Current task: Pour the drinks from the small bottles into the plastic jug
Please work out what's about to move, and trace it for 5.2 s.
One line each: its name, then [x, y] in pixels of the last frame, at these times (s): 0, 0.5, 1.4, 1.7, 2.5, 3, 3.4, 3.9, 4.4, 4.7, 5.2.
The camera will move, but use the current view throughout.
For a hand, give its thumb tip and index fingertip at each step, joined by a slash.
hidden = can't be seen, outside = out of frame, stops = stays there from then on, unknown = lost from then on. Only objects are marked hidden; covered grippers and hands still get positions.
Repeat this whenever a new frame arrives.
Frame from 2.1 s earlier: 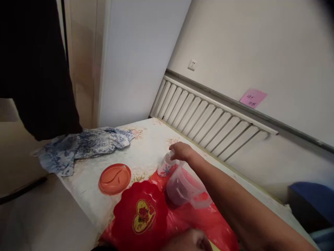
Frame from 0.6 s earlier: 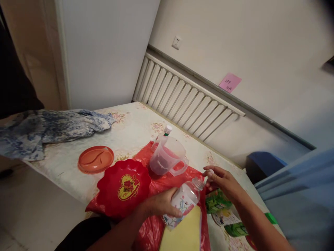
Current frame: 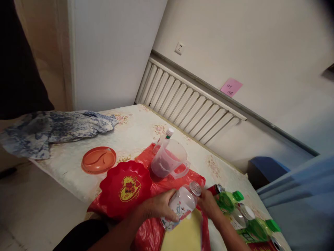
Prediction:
translucent plastic jug: [168, 159] [167, 158] [228, 171] [237, 198] [244, 227] stops
right hand: [189, 194]/[189, 194] [183, 163]/[182, 171] [262, 160]/[273, 179] [272, 181]/[281, 200] [265, 204]/[274, 221] [260, 202]/[268, 217] [257, 201]/[268, 217] [255, 200]/[266, 216] [254, 200]/[263, 214] stops

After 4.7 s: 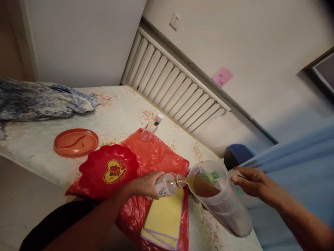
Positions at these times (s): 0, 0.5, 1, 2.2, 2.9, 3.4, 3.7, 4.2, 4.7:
translucent plastic jug: [220, 197] [220, 197] [219, 196] [201, 170] [162, 154] stops
clear bottle with cartoon label: [167, 185] [167, 185] [167, 185] [167, 197] [168, 206] [166, 196] stops
left hand: [157, 198]/[166, 180] [157, 198]/[166, 180] [157, 198]/[166, 180] [159, 215]/[171, 189] [157, 227]/[170, 201] [158, 215]/[169, 190] [160, 208]/[170, 185] [161, 210]/[172, 183] [161, 210]/[172, 183]
right hand: [230, 176]/[233, 187] [230, 176]/[234, 187] [228, 175]/[234, 186] [226, 161]/[220, 168] [184, 153]/[185, 163] [179, 177]/[180, 173] [168, 192]/[168, 191] [193, 182]/[190, 173] [187, 186]/[183, 176]

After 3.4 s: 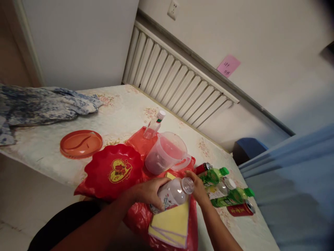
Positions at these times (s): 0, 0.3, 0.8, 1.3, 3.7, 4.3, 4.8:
clear bottle with cartoon label: [172, 195] [171, 191] [173, 190] [172, 192] [254, 230] [244, 208] [243, 207]
white cap of cartoon-label bottle: hidden hidden [198, 176] [194, 180] [279, 225] [260, 206] [259, 205]
left hand: [164, 214]/[174, 188] [166, 207]/[175, 183] [166, 209]/[177, 181] [167, 209]/[177, 181] unknown
right hand: [184, 175]/[185, 171] [174, 190]/[173, 189] [199, 180]/[195, 171] [192, 185]/[188, 175] [272, 224]/[268, 219] [258, 210]/[252, 201] [254, 206]/[254, 197]

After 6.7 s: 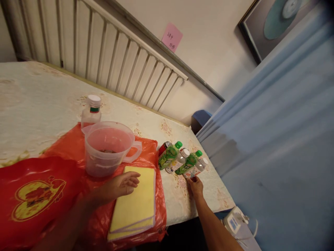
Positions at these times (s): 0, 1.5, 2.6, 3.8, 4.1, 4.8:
clear bottle with green neck band: [91, 116] [82, 123] [145, 191] [134, 197] [134, 196] [132, 196]
white cap of green-banded bottle: [94, 100] [91, 106] [168, 159] hidden hidden hidden
left hand: [134, 188]/[140, 178] [128, 201]/[135, 183] [125, 210]/[143, 174] [121, 220]/[130, 193] [120, 220]/[130, 192] [117, 223]/[127, 195]
right hand: [188, 177]/[190, 180] [92, 114]/[85, 103] [165, 165]/[160, 162] [131, 185]/[128, 190] unknown

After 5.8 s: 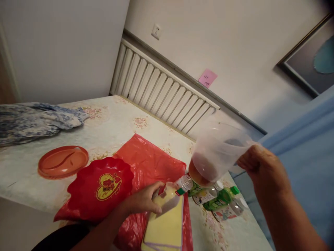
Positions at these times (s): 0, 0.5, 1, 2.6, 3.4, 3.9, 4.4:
translucent plastic jug: [217, 152] [233, 202] [229, 204] [228, 197] stops
right hand: [249, 145]/[258, 163] [264, 181]/[261, 193] [252, 185]/[253, 198] [239, 176]/[243, 187] stops

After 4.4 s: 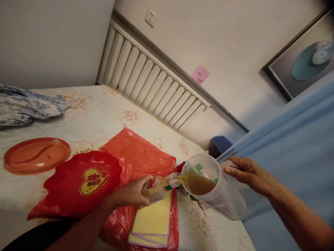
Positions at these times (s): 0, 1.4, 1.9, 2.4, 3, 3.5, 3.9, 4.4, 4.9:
translucent plastic jug: [214, 187] [209, 193] [178, 164] [146, 160] stops
clear bottle with green neck band: [158, 190] [155, 195] [137, 223] [132, 233] [130, 239] [150, 250] outside outside outside
white cap of green-banded bottle: [158, 200] [158, 200] [158, 200] [158, 200] [159, 199] [179, 206] [211, 227] [219, 239] [213, 237]
left hand: [145, 203]/[156, 184] [143, 213]/[152, 190] outside/[135, 212] outside/[133, 224] outside/[133, 220] outside/[152, 231] outside/[165, 242] outside/[168, 244] outside/[170, 247]
right hand: [223, 168]/[225, 176] [231, 174]/[233, 186] [203, 156]/[202, 169] [168, 156]/[165, 166] [158, 195]/[159, 186] [176, 211]/[173, 199] [207, 232]/[202, 216] [215, 244]/[206, 231] [209, 238]/[206, 236]

